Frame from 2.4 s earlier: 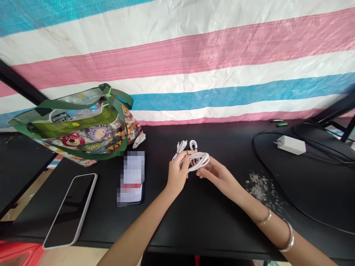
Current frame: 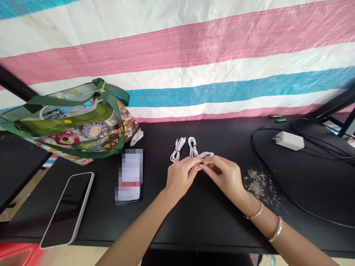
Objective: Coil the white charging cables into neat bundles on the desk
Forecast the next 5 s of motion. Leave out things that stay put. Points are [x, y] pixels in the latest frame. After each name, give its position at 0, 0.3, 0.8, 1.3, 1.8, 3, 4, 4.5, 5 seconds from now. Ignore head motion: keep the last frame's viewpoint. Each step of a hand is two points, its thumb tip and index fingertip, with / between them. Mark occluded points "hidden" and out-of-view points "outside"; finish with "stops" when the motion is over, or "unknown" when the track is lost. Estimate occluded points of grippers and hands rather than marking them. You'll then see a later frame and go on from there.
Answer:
white charging cable: [204, 157] [203, 159] [202, 160] [199, 161] [195, 160] [194, 174] [200, 165] [201, 166] [209, 163]
black twist tie: hidden hidden hidden hidden hidden hidden hidden [199, 159] [208, 159]
left hand: [194, 162]/[203, 162] [194, 163]/[202, 164] [193, 163]/[204, 156] [189, 163]/[202, 152] [188, 163]/[199, 150] [192, 163]/[194, 164] [213, 172]/[208, 170] [206, 166]/[205, 176] [212, 171]/[202, 181]
right hand: [200, 161]/[202, 168] [200, 163]/[201, 163] [199, 160]/[200, 165] [200, 163]/[198, 167] [197, 160]/[193, 162] [199, 167]/[199, 175] [203, 156]/[202, 164] [202, 154]/[202, 161] [211, 151]/[211, 159]

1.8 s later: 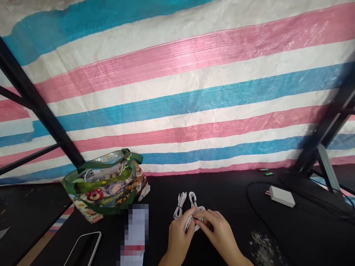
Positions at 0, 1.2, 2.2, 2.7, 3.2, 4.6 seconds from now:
white charging cable: [196, 217] [196, 233] [200, 223] [201, 224] [207, 221] [202, 225]
left hand: [191, 221]/[199, 207] [194, 221]/[196, 222] [210, 231]/[207, 229] [203, 223]/[205, 236] [209, 229]/[204, 242] [191, 215]/[195, 220]
right hand: [195, 216]/[194, 220] [197, 224]/[200, 235] [201, 213]/[203, 222] [200, 211]/[203, 219] [207, 209]/[209, 217] [198, 218]/[203, 232]

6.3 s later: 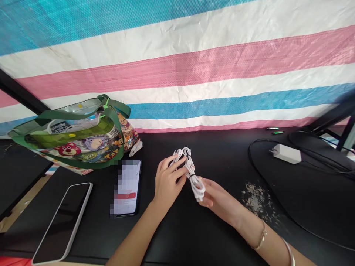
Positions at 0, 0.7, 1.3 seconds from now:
white charging cable: [195, 182] [194, 180] [192, 173]
left hand: [183, 169]/[191, 171] [188, 179]/[199, 189] [191, 178]/[200, 175]
right hand: [196, 177]/[198, 190] [196, 173]/[200, 185] [198, 170]/[195, 175]

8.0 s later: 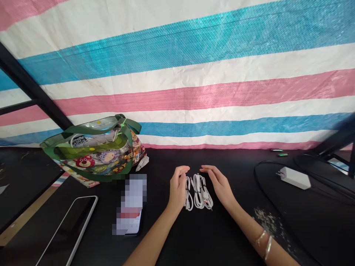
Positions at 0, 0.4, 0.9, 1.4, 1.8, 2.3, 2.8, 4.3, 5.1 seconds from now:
white charging cable: [206, 195] [206, 195] [206, 195] [206, 195] [206, 195] [206, 195] [207, 195] [200, 180] [198, 180]
black twist tie: hidden hidden hidden hidden hidden hidden [207, 196] [200, 181] [199, 181]
left hand: [184, 170]/[189, 170] [183, 171]/[187, 169] [236, 220]/[254, 216] [285, 263]/[290, 249] [251, 216]/[260, 214] [180, 169]/[186, 165] [180, 169]/[188, 170] [198, 187]/[200, 180] [193, 182]/[197, 181]
right hand: [206, 169]/[200, 168] [205, 169]/[199, 169] [204, 169]/[199, 169] [201, 174]/[197, 174] [208, 175]/[203, 170] [211, 168]/[207, 169] [203, 176]/[198, 176] [208, 174]/[210, 176] [202, 180]/[203, 183]

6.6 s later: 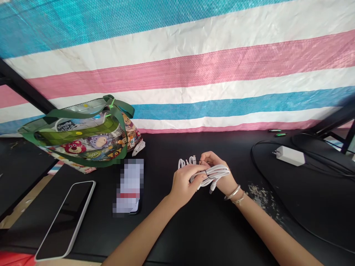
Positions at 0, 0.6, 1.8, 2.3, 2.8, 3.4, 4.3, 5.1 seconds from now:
white charging cable: [210, 175] [195, 160] [196, 162] [198, 162] [204, 162] [196, 162] [198, 165] [198, 165]
black twist tie: [206, 174] [216, 151] [213, 154] hidden hidden hidden hidden hidden
left hand: [202, 172]/[211, 172] [189, 161]/[194, 153] [187, 162]/[192, 157] [191, 163]/[196, 163] [195, 166]/[199, 162] [191, 159]/[193, 159] [192, 158]/[194, 163] [192, 162]/[193, 161]
right hand: [198, 161]/[201, 163] [214, 150]/[215, 152] [194, 169]/[191, 164] [199, 161]/[200, 160] [205, 157]/[205, 154] [203, 159]/[205, 154] [204, 159]/[202, 156] [207, 157]/[206, 158]

